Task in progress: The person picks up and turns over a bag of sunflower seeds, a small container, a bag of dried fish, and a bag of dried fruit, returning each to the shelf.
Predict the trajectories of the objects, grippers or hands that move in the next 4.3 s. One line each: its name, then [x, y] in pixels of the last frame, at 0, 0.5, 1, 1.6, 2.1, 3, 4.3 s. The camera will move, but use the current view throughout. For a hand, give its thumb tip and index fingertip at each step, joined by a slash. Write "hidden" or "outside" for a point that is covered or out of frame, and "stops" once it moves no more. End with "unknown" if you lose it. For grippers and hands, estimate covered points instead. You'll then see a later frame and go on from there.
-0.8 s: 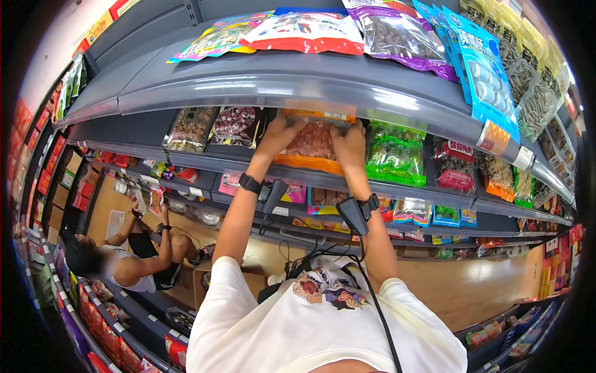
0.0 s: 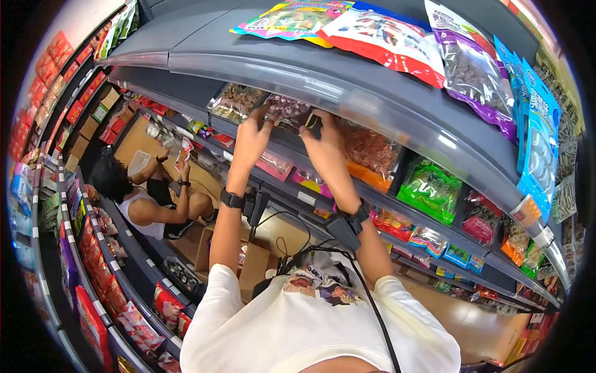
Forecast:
dark purple snack bag: [287, 112] [292, 120] [304, 118] [296, 125] [294, 131] [300, 131] [300, 131]
left hand: [272, 117]/[268, 108] [282, 112]/[275, 91] [289, 112]/[285, 94] [278, 114]/[278, 101] [274, 127]/[273, 106] [231, 88]/[235, 78] [232, 91]/[232, 89]
right hand: [304, 128]/[318, 111] [301, 108]/[313, 102] [299, 117]/[321, 103] [301, 120]/[321, 109] [291, 133]/[319, 117] [236, 96]/[246, 89] [235, 102]/[256, 91]

